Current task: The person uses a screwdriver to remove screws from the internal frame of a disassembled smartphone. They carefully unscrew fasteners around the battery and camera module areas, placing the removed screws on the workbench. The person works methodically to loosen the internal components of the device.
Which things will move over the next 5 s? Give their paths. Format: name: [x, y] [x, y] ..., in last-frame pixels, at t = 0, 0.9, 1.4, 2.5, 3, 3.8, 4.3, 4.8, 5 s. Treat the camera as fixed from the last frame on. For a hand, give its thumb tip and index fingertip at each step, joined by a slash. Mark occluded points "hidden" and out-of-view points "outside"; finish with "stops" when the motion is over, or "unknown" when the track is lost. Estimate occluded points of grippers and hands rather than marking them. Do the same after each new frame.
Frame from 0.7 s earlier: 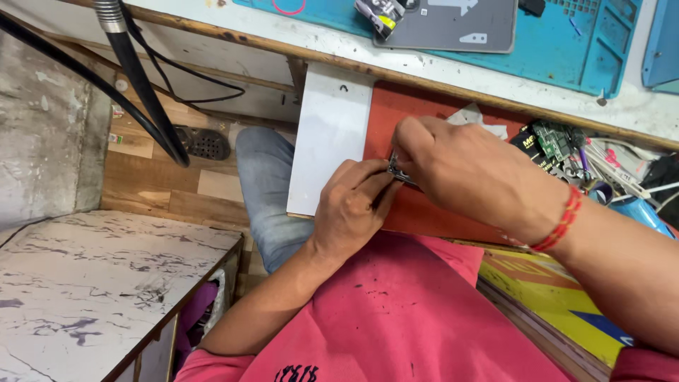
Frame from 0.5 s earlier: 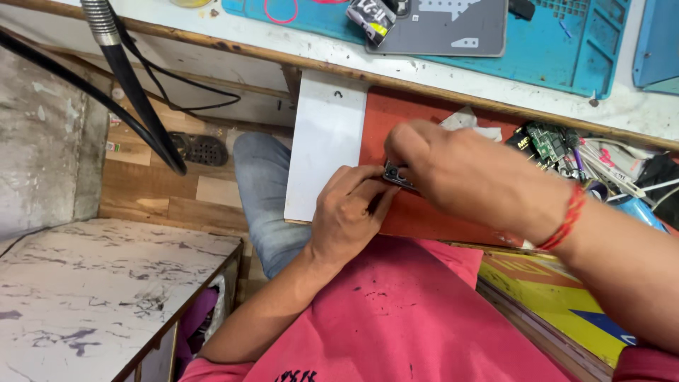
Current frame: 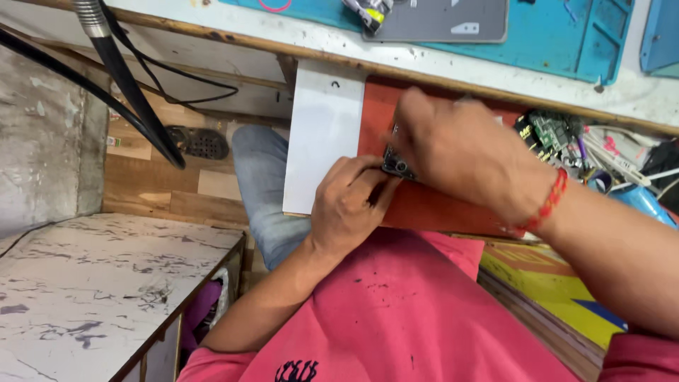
black and yellow-green precision screwdriver: hidden hidden hidden [496, 105] [455, 159] [456, 178] stops
left hand: [393, 181]/[384, 179] [394, 178]/[385, 174] [395, 181]/[385, 177] [394, 174]/[384, 147] [398, 178]/[395, 166] [394, 181]/[395, 176] stops
right hand: [397, 147]/[412, 125] [402, 160]/[408, 137] [400, 162]/[412, 142] [492, 98]/[513, 97] [450, 159]/[461, 153] [447, 185]/[466, 181] [446, 181]/[468, 179] [442, 183]/[462, 178] [443, 176]/[465, 170]

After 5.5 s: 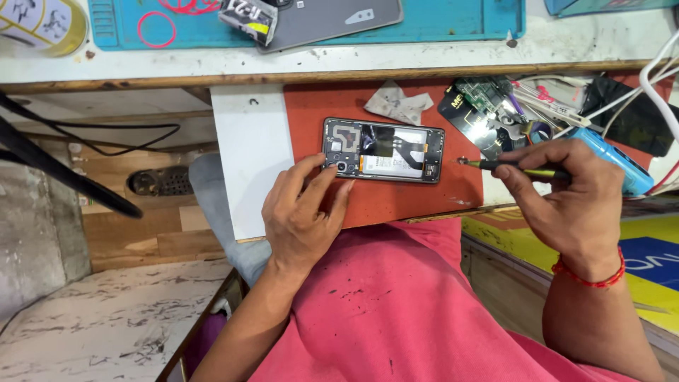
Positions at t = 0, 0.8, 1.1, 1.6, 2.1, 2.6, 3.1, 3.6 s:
black and yellow-green precision screwdriver: [515, 169] [511, 156] [504, 153] [496, 164] [420, 158] [393, 155] hidden hidden
left hand: [348, 183]/[333, 167] [349, 184]/[336, 170] [350, 184]/[335, 172] [351, 185]/[336, 173] [349, 185]/[335, 171] [350, 186]/[336, 174] [330, 186]/[326, 172] [326, 185]/[321, 171]
right hand: [500, 167]/[525, 168] [499, 154]/[521, 155] [489, 149]/[513, 156] [482, 162]/[506, 164] [415, 163]/[428, 157] [379, 161]/[392, 151] [325, 141]/[354, 109] [356, 162]/[356, 140]

